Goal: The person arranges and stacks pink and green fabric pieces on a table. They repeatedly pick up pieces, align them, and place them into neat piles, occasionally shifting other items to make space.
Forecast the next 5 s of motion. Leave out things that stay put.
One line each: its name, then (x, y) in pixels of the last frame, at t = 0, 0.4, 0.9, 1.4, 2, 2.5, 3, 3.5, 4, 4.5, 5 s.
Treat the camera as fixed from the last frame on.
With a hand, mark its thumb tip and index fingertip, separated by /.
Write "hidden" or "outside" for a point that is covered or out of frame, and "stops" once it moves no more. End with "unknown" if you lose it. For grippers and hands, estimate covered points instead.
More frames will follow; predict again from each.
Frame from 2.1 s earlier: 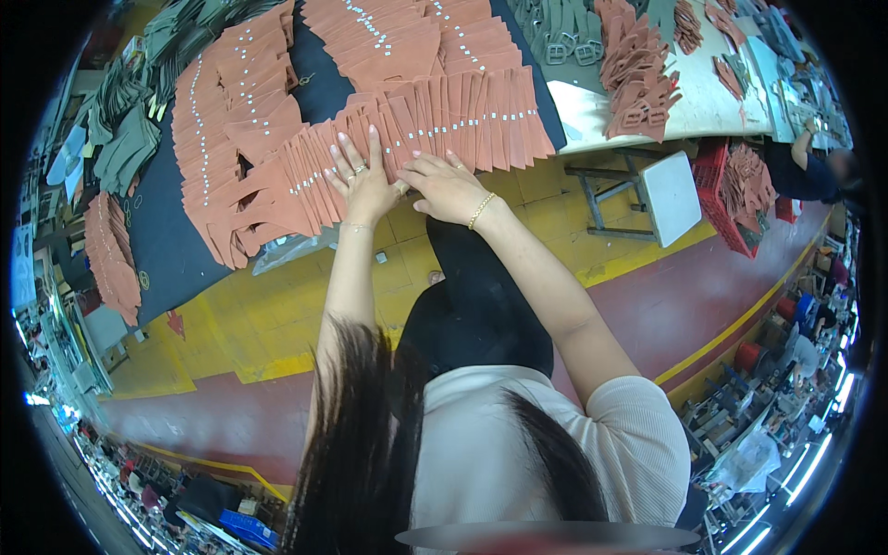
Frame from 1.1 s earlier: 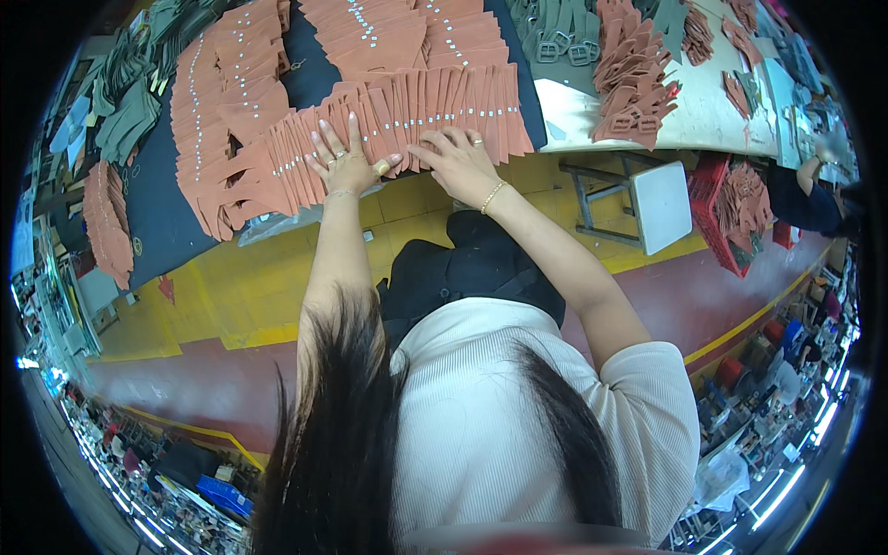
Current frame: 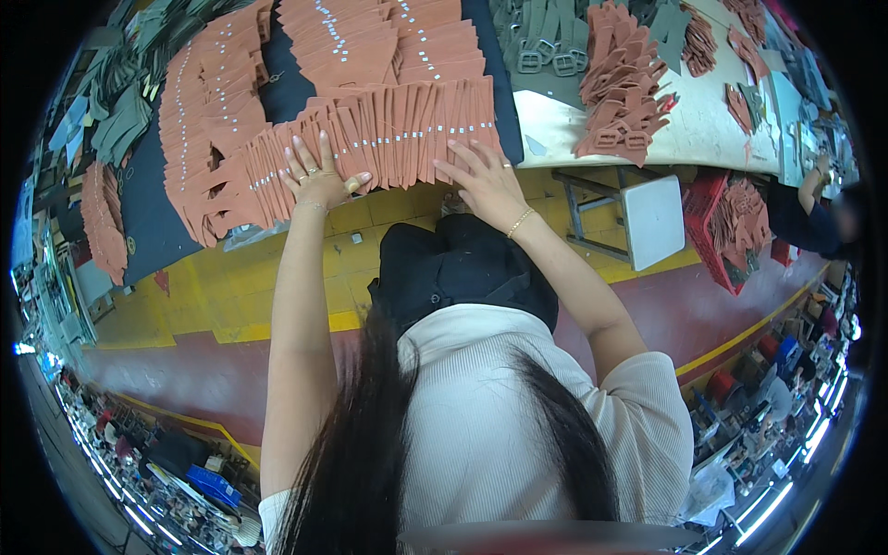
small bundle of pink fabric pieces: hidden hidden hidden (126, 160) (126, 160) (126, 160) (126, 160) (126, 160) (116, 120) (115, 119) (127, 126)
banded bundle of green fabric pieces: hidden hidden hidden hidden hidden hidden (108, 128) (108, 128) (108, 128) (125, 142) (132, 139)
banded bundle of green fabric pieces: hidden hidden hidden (126, 128) (126, 128) (126, 128) (126, 128) (126, 128) (129, 135) (132, 142) (130, 150)
left hand: (370, 178)/(320, 134) (380, 174)/(332, 130) (390, 191)/(357, 150) (268, 301)/(259, 286) (206, 291)/(206, 282) (119, 234)/(123, 226) (122, 120)/(131, 120) (123, 118)/(135, 116) (114, 114)/(134, 113) (114, 119)/(130, 115) (124, 122)/(135, 111)
right hand: (466, 191)/(439, 164) (474, 203)/(446, 160) (486, 193)/(462, 151) (247, 309)/(228, 286) (179, 262)/(170, 244) (128, 198)/(135, 194) (129, 157)/(136, 145) (103, 177)/(112, 179) (97, 155)/(96, 136) (113, 150)/(108, 127) (115, 143)/(111, 145)

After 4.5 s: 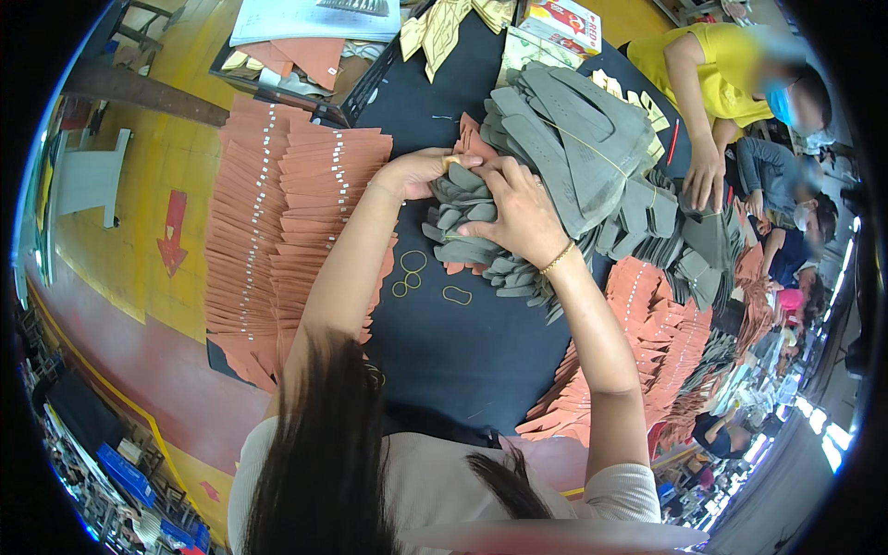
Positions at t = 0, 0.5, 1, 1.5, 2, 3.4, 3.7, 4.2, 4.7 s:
small bundle of pink fabric pieces: (472, 144) (476, 186) (486, 181) (418, 109) (504, 355) (505, 414) stops
banded bundle of green fabric pieces: (524, 275) (527, 276) (533, 273) (556, 265) (556, 265) (556, 265) (556, 265) (573, 260) (591, 281)
banded bundle of green fabric pieces: (472, 229) (489, 264) (494, 259) (515, 241) stops
left hand: (476, 145)/(483, 164) (484, 177)/(489, 167) (494, 186)/(500, 155) (410, 137)/(387, 86) (481, 382)/(474, 316) (456, 291)/(449, 264) (529, 206)/(513, 183) (543, 304)/(553, 274) (553, 297)/(555, 261)
right hand: (467, 232)/(475, 160) (521, 263)/(491, 236) (523, 260)/(494, 237) (470, 238)/(460, 189) (637, 408)/(648, 390) (549, 373)/(546, 353) (574, 272)/(548, 268) (565, 264)/(567, 269) (586, 271)/(591, 268)

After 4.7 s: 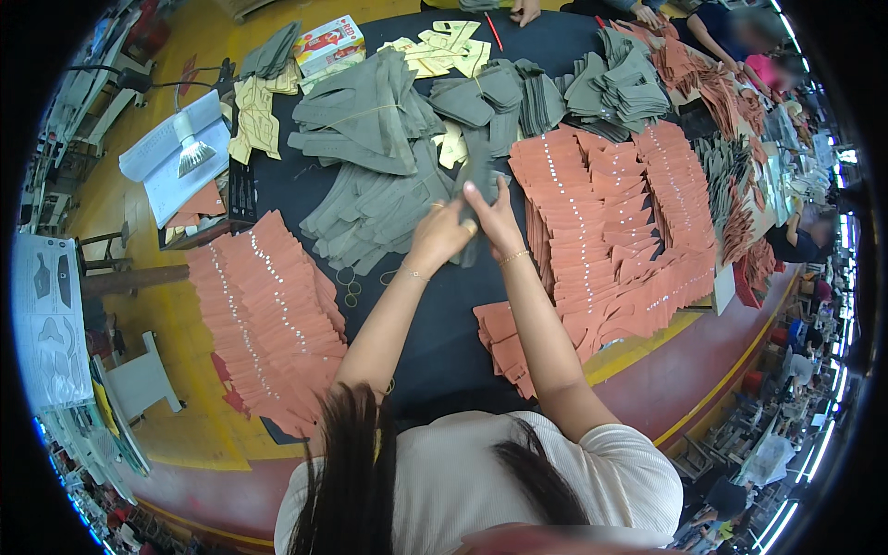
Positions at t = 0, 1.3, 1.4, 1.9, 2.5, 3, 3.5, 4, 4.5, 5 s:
banded bundle of green fabric pieces: (476, 187) (580, 293) (586, 300) (608, 329) (426, 336) (430, 324) (412, 328) stops
banded bundle of green fabric pieces: (402, 201) (409, 182) (413, 182) (455, 235) (401, 278) stops
thick bundle of green fabric pieces: (350, 222) (350, 222) (350, 222) (350, 222) (350, 222) (350, 222) (365, 217) (414, 277) (528, 296) (441, 364)
left hand: (468, 225)/(453, 198) (433, 201)/(445, 170) (433, 200)/(441, 167) (401, 217)/(414, 191) (369, 289)/(381, 283) (352, 208)/(322, 193) (378, 204)/(349, 174) (459, 291)/(439, 260) (330, 275)/(330, 262) (356, 316)/(370, 308)
right hand: (468, 184)/(496, 178) (590, 298)/(586, 264) (590, 312)/(593, 271) (623, 350)/(618, 306) (448, 325)/(439, 312) (450, 323)/(470, 289) (449, 312)/(447, 288) (453, 288)/(439, 261) (574, 310)/(560, 274) (467, 347)/(458, 330)

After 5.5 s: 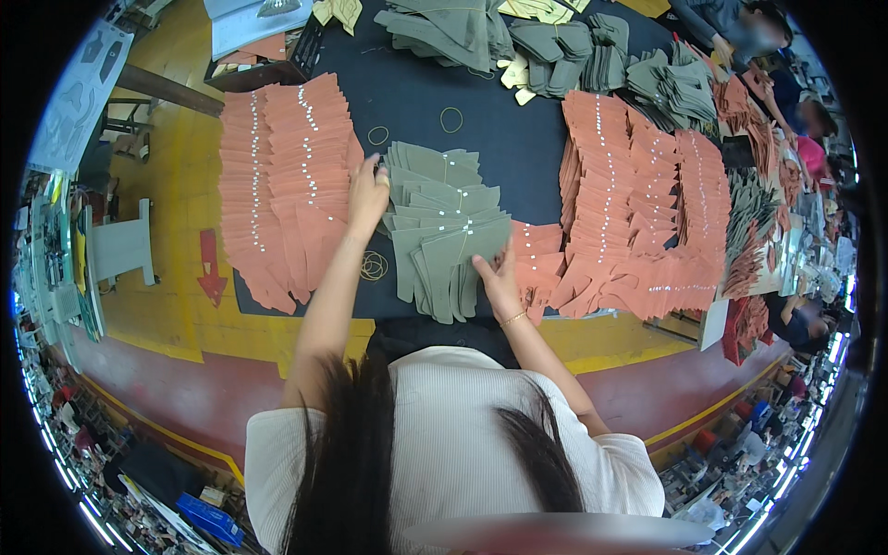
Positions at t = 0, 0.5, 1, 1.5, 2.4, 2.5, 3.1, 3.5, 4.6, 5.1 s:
yellow rubber band: (451, 119) (451, 119) (450, 123) (482, 135) hidden hidden hidden hidden hidden hidden
yellow rubber band: (377, 135) (369, 125) (364, 117) (369, 143) hidden hidden hidden hidden hidden hidden
left hand: (382, 169)/(376, 159) (377, 143)/(378, 143) (368, 125)/(373, 125) (375, 160)/(375, 160) (339, 245)/(341, 238) (355, 255)/(353, 247) (356, 260)/(353, 260) (363, 207)/(370, 197) (551, 295)/(587, 273) (505, 248)/(512, 203)
right hand: (475, 253)/(499, 229) (459, 139)/(461, 129) (451, 129)/(455, 129) (485, 133)/(481, 127) (506, 187)/(496, 181) (499, 188)/(490, 182) (495, 203)/(486, 196) (479, 233)/(478, 223) (569, 244)/(555, 230) (687, 150)/(672, 137)

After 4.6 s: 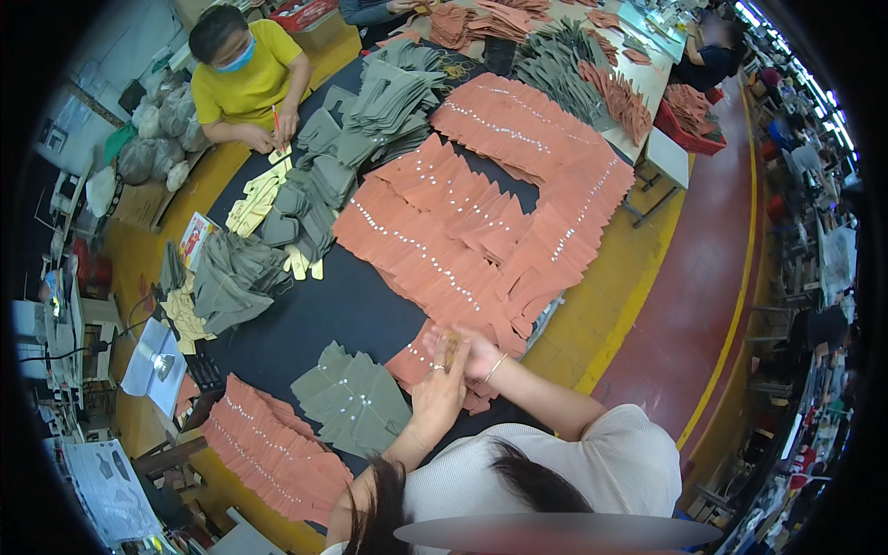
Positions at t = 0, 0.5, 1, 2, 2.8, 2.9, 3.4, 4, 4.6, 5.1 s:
banded bundle of green fabric pieces: (344, 386) (344, 386) (344, 386) (281, 354) (262, 351) (257, 354) (259, 353) (254, 344) (262, 346) (262, 346)
banded bundle of green fabric pieces: (326, 369) (326, 369) (326, 369) (266, 339) (247, 341) stops
thick bundle of green fabric pieces: (368, 413) (368, 413) (368, 413) (307, 384) (271, 383) (267, 389) (267, 389) (256, 382) (244, 380) (244, 380)
left hand: (460, 381)/(462, 342) (390, 393)/(362, 365) (340, 441)/(318, 446) (309, 384)/(282, 389) (287, 383)/(261, 398) (281, 386)/(259, 400) (283, 385)/(255, 407) (273, 375)/(250, 397) (294, 370)/(266, 367) (273, 349)/(230, 343)
right hand: (451, 318)/(430, 324) (439, 136)/(425, 141) (398, 362)/(396, 358) (282, 327)/(300, 314) (290, 351)/(296, 336) (287, 366)/(290, 342) (288, 370)/(290, 341) (281, 353)/(287, 335) (297, 343)/(296, 322) (239, 286)/(253, 259)

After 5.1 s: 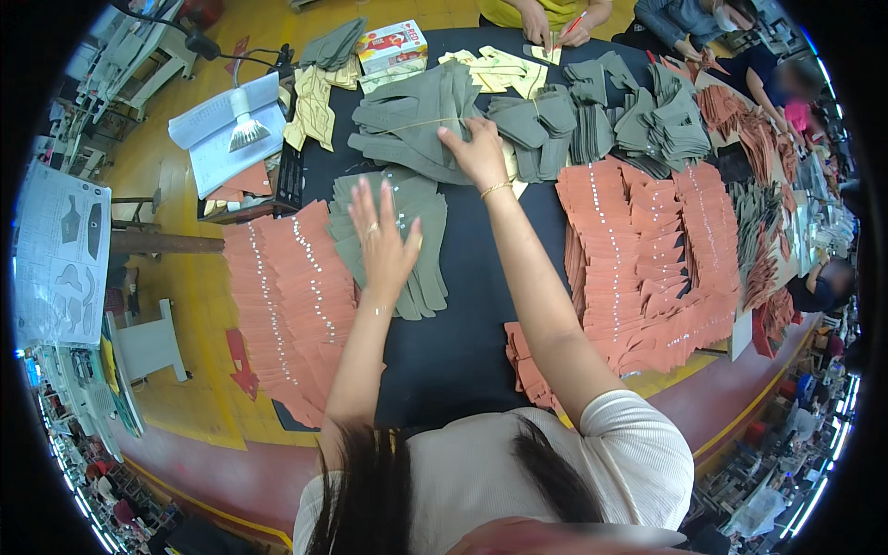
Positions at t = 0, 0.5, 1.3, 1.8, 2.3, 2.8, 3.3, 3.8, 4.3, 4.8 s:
banded bundle of green fabric pieces: (416, 122) (415, 116) (411, 311) (405, 288) stops
banded bundle of green fabric pieces: hidden hidden (420, 112) (420, 112) (420, 112) (409, 108) (387, 131) (457, 362) (418, 312) (415, 322)
left hand: (418, 223)/(384, 181) (420, 171)/(396, 105) (362, 301)/(382, 272) (367, 278)/(356, 265) (414, 291)/(384, 266) (431, 271)/(409, 242) (429, 245)/(382, 218) (418, 363)/(396, 325) (398, 318)/(375, 295) (386, 323)/(329, 312)
right hand: (438, 133)/(466, 120) (424, 124)/(437, 113) (445, 307)/(442, 268) (428, 282)/(438, 251) (465, 155)/(477, 138) (422, 109)/(465, 95) (405, 123)/(451, 78) (519, 355)/(537, 266) (435, 308)/(448, 272) (474, 171)/(490, 155)

